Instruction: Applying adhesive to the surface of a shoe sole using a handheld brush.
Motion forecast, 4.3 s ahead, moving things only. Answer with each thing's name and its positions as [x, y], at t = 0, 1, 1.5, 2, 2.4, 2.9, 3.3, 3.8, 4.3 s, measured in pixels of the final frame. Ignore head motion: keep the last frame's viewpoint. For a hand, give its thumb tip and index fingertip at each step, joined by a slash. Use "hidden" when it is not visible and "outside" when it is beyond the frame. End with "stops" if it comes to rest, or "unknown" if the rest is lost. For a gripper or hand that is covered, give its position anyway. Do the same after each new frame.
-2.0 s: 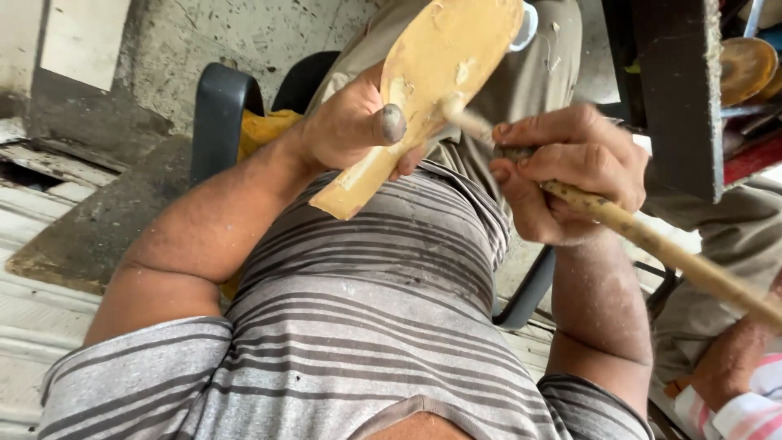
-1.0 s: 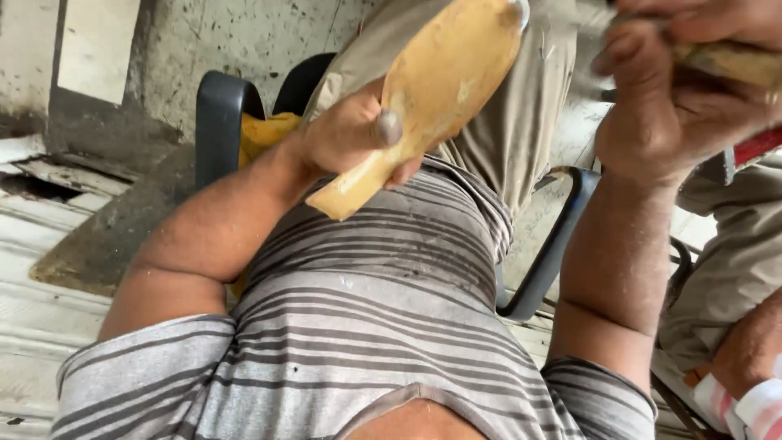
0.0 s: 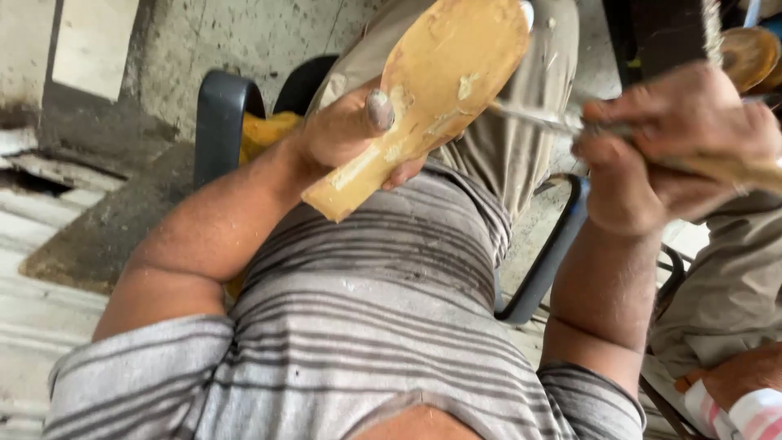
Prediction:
tan shoe sole: [424, 100] [421, 102] [404, 136] [403, 95] [441, 78] [445, 85] [444, 79] [440, 83] [444, 77]
long wooden-handled brush: [684, 159] [688, 121] [605, 72] [634, 119] [612, 195] [657, 177] [594, 208] [646, 191] [679, 179]
left hand: [384, 107]/[461, 118] [406, 123]/[447, 64] [374, 234]/[408, 132] [400, 176]/[428, 78] [402, 168]/[455, 49] [395, 169]/[455, 53] [404, 163]/[458, 48] [395, 155]/[453, 41] [388, 158]/[454, 57]
right hand: [602, 118]/[658, 138] [609, 72]/[593, 107] [528, 33]/[538, 57] [625, 117]/[629, 111] [542, 121]/[548, 141] [595, 112]/[608, 147] [524, 189]/[523, 206] [587, 141]/[637, 157] [627, 96]/[642, 118]

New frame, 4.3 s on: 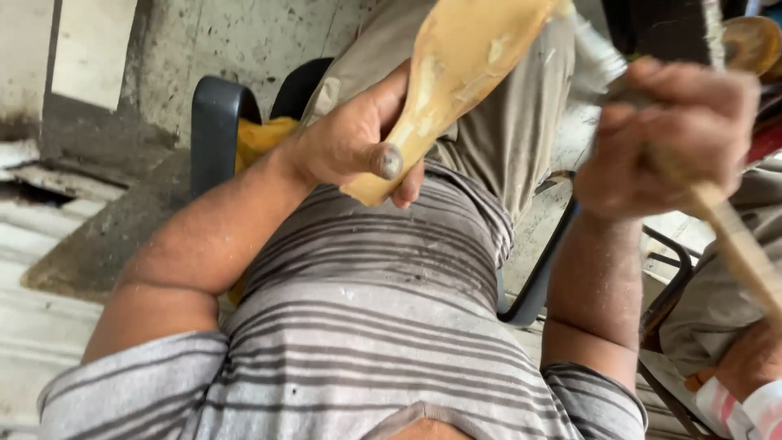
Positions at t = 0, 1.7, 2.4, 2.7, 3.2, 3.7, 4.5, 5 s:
tan shoe sole: [446, 81] hidden [401, 92] [420, 112] [440, 79] [445, 87] [450, 72] [441, 56]
long wooden-handled brush: [690, 183] [592, 71] [550, 165] [553, 192] [619, 156] [634, 138] [626, 185] [652, 141]
right hand: [634, 98]/[650, 121] [542, 64]/[557, 59] [478, 133]/[482, 147] [475, 158]/[482, 168] [552, 138]/[568, 143] [580, 112]/[615, 124] [567, 133]/[573, 155] [603, 104]/[627, 111]

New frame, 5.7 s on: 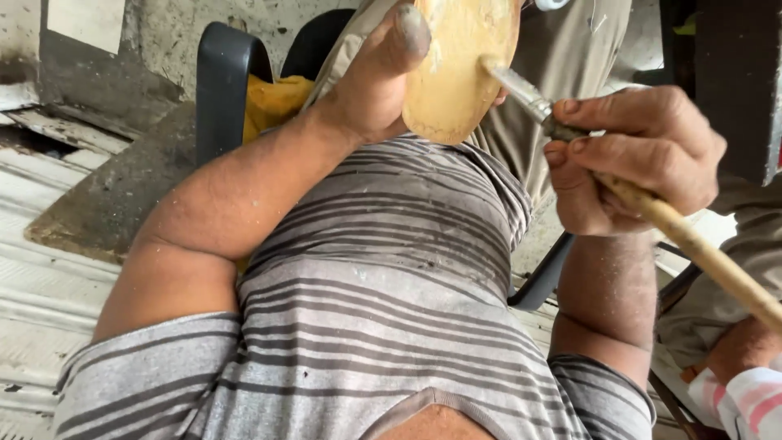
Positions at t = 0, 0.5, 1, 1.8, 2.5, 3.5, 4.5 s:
tan shoe sole: [469, 18] [476, 38] [404, 58] [471, 64] [437, 110] [461, 100] [446, 96]
long wooden-handled brush: [641, 202] [666, 167] [712, 65] [677, 171] [590, 246] [698, 123] [626, 237]
left hand: [409, 34]/[502, 12] [427, 95]/[500, 23] [287, 89]/[432, 57] [334, 107]/[482, 37] [421, 97]/[449, 85] [383, 129]/[494, 62] [383, 99]/[479, 55]
right hand: [563, 135]/[574, 154] [614, 79]/[636, 106] [618, 13]/[616, 19] [579, 115]/[599, 127] [511, 166]/[521, 178] [618, 84]/[642, 106] [573, 125]/[546, 159]

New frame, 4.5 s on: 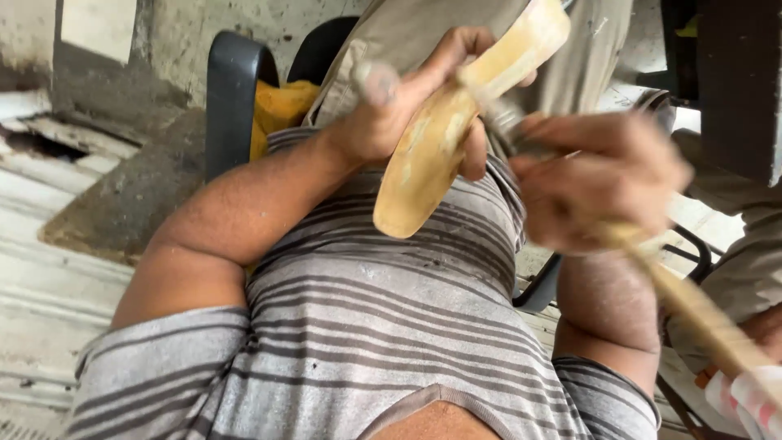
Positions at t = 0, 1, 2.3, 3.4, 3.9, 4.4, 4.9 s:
tan shoe sole: [455, 108] [446, 116] [427, 102] [476, 120] [487, 107] [487, 122] [483, 129]
long wooden-handled brush: [629, 244] [666, 152] [707, 54] outside outside outside outside
left hand: [395, 110]/[487, 69] [375, 101]/[488, 81] [383, 114]/[461, 12] [427, 134]/[559, 11] [424, 97]/outside [421, 96]/outside [439, 108]/[578, 28]
right hand: [577, 137]/[551, 169] [606, 95]/[604, 120] [675, 41]/[683, 43] [774, 24]/outside outside outside outside

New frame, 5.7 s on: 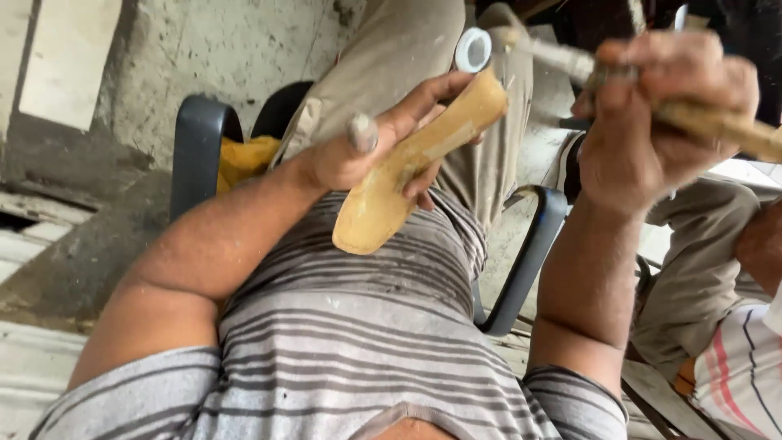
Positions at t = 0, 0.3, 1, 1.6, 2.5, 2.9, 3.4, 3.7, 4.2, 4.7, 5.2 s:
tan shoe sole: [408, 161] [406, 151] [410, 151] [407, 156] [397, 159] [392, 156] [381, 153] [371, 164] [377, 150] [405, 150] [404, 137]
long wooden-handled brush: [684, 112] [691, 112] [716, 127] [695, 82] [632, 134] [639, 109] [666, 147] [598, 105] [610, 122] [673, 177] [660, 110]
left hand: [359, 122]/[469, 71] [354, 142]/[464, 75] [319, 117]/[462, 68] [350, 136]/[465, 89] [337, 93]/[458, 89] [328, 118]/[447, 88] [319, 99]/[427, 89] [306, 160]/[407, 111] [335, 113]/[418, 96] [348, 94]/[464, 80] [339, 91]/[448, 81]
right hand: [612, 61]/[646, 72] [627, 91]/[649, 100] [662, 90]/[688, 95] [650, 65]/[680, 67] [572, 97]/[608, 113] [591, 91]/[625, 96] [627, 110]/[635, 126] [504, 65]/[511, 64] [568, 109]/[578, 108] [616, 117]/[649, 127] [574, 65]/[586, 76]

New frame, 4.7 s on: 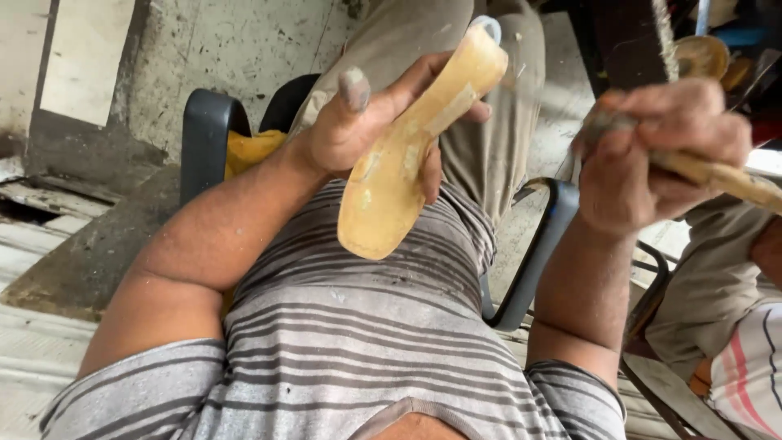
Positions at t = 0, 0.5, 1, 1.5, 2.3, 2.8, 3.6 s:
tan shoe sole: [409, 141] [408, 127] [374, 124] [404, 126] [412, 133] [420, 143] [414, 137]
long wooden-handled brush: [690, 167] [680, 97] [611, 56] [604, 192] [517, 271] [685, 173] [705, 141]
left hand: [350, 82]/[472, 69] [341, 79]/[455, 69] [322, 78]/[405, 70] [353, 34]/[463, 55] [359, 46]/[448, 74] [357, 74]/[472, 56] [389, 144]/[431, 129]
right hand: [630, 105]/[666, 115] [589, 51]/[601, 63] [526, 40]/[537, 48] [515, 145]/[525, 160] [434, 197]/[443, 212] [569, 106]/[562, 137] [599, 64]/[594, 79]

